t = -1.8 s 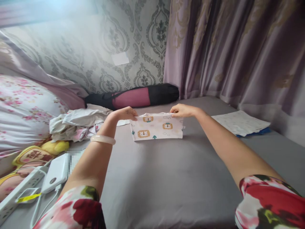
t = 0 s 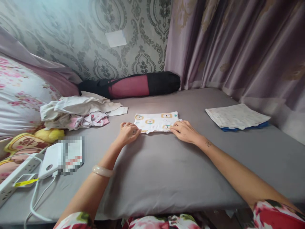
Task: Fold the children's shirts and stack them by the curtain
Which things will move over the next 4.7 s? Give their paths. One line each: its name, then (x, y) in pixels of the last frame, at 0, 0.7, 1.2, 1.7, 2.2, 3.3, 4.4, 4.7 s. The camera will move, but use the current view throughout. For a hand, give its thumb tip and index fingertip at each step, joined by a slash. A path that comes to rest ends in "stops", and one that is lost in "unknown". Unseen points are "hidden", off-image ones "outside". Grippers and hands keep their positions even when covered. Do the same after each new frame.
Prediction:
left hand: (140, 130)/(139, 133) (158, 121)/(156, 116) (154, 118)/(153, 113) (155, 120)/(153, 115) (151, 119)/(148, 116) (147, 119)/(143, 116) (143, 117)/(140, 113) (148, 119)/(145, 116)
right hand: (172, 130)/(169, 131) (159, 122)/(158, 116) (159, 120)/(157, 114) (157, 121)/(155, 115) (161, 120)/(161, 115) unknown

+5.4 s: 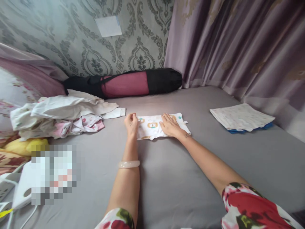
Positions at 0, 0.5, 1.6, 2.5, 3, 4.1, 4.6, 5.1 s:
white lion-print child's shirt: (160, 126) (160, 126) (160, 126) (160, 126) (160, 126) (162, 127) (166, 129) (214, 122)
left hand: (135, 115)/(137, 114) (126, 117)/(127, 117) (125, 117)/(125, 117) (123, 118)/(122, 117) (131, 117)/(132, 117) (144, 124)/(137, 127) (147, 120)/(140, 121) (183, 112)/(177, 114)
right hand: (161, 122)/(162, 116) (159, 123)/(161, 117) (139, 125)/(141, 118) (132, 126)/(135, 118) (152, 119)/(150, 113) (180, 122)/(182, 125) (182, 123)/(182, 124) (217, 116)/(217, 117)

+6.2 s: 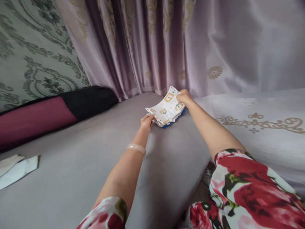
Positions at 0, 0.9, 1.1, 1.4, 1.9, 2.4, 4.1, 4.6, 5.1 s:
white lion-print child's shirt: (166, 109) (164, 111) (163, 111) (163, 111) (152, 121) stops
left hand: (156, 113)/(154, 117) (155, 121)/(154, 118) (158, 125)/(158, 121) (159, 126)/(159, 122) (155, 125)/(157, 123) (144, 124)/(146, 122) outside unknown
right hand: (178, 100)/(177, 98) (174, 104)/(175, 101) (174, 105)/(176, 101) (173, 105)/(175, 104) (168, 107)/(171, 105) (151, 115)/(151, 112) (120, 148)/(120, 142) (120, 151)/(119, 144) (120, 151)/(118, 145)

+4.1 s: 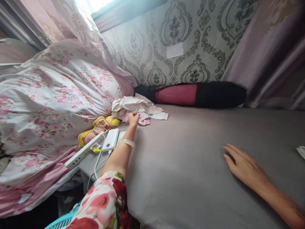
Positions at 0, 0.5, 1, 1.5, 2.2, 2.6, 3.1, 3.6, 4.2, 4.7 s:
plain white long-sleeved child's shirt: (137, 104) (137, 104) (137, 105) (141, 104) (161, 109) (180, 124) (188, 130) (197, 130) (199, 129) (205, 124)
left hand: (137, 116)/(138, 114) (123, 108)/(124, 102) (125, 106)/(127, 103) (133, 99)/(134, 98) (165, 97)/(163, 99) (189, 108)/(185, 111) (202, 117)/(197, 119) (210, 139)/(206, 135) (194, 128)/(195, 127) (179, 116)/(180, 114)
right hand: (226, 155)/(224, 148) (223, 157)/(221, 150) (224, 157)/(221, 150) (224, 157)/(220, 149) (220, 151)/(214, 146) (205, 129)/(204, 124) (209, 124)/(208, 122) (228, 121)/(227, 121) (226, 121)/(223, 123) (245, 120)/(236, 120)

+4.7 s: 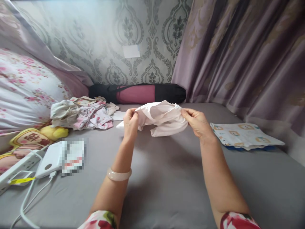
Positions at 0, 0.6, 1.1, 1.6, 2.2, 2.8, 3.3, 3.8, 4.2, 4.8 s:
plain white long-sleeved child's shirt: (160, 117) (160, 118) (166, 104) (161, 102) (164, 109) (168, 116) (166, 111) (168, 113) (168, 132) (163, 152)
left hand: (138, 113)/(139, 111) (134, 86)/(131, 86) (143, 80)/(140, 80) (140, 78)/(137, 78) unknown
right hand: (180, 110)/(177, 110) (199, 95)/(194, 91) (197, 86)/(199, 86) (191, 84)/(194, 86) unknown

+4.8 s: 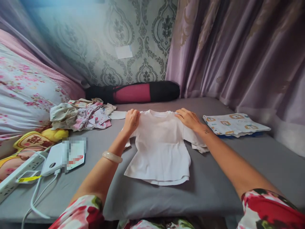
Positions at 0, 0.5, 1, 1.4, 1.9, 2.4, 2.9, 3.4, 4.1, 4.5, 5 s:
plain white long-sleeved child's shirt: (160, 145) (159, 146) (156, 141) (155, 141) (157, 138) (156, 138) (157, 138) (158, 138) (157, 137) stops
left hand: (139, 114)/(140, 116) (141, 117)/(141, 118) (139, 114)/(140, 115) (139, 117)/(138, 118) (126, 122)/(126, 124) (125, 126)/(126, 126) (126, 129)/(126, 129) (123, 118)/(123, 119) (121, 123)/(120, 121) (132, 144)/(128, 149) (135, 143)/(131, 140)
right hand: (176, 115)/(175, 114) (172, 117)/(172, 118) (168, 115)/(168, 116) (169, 115)/(170, 116) (185, 120)/(184, 123) (189, 121)/(187, 120) (193, 128)/(192, 127) (197, 116)/(195, 116) (198, 118)/(195, 117) (180, 149)/(180, 148) (185, 154)/(179, 149)

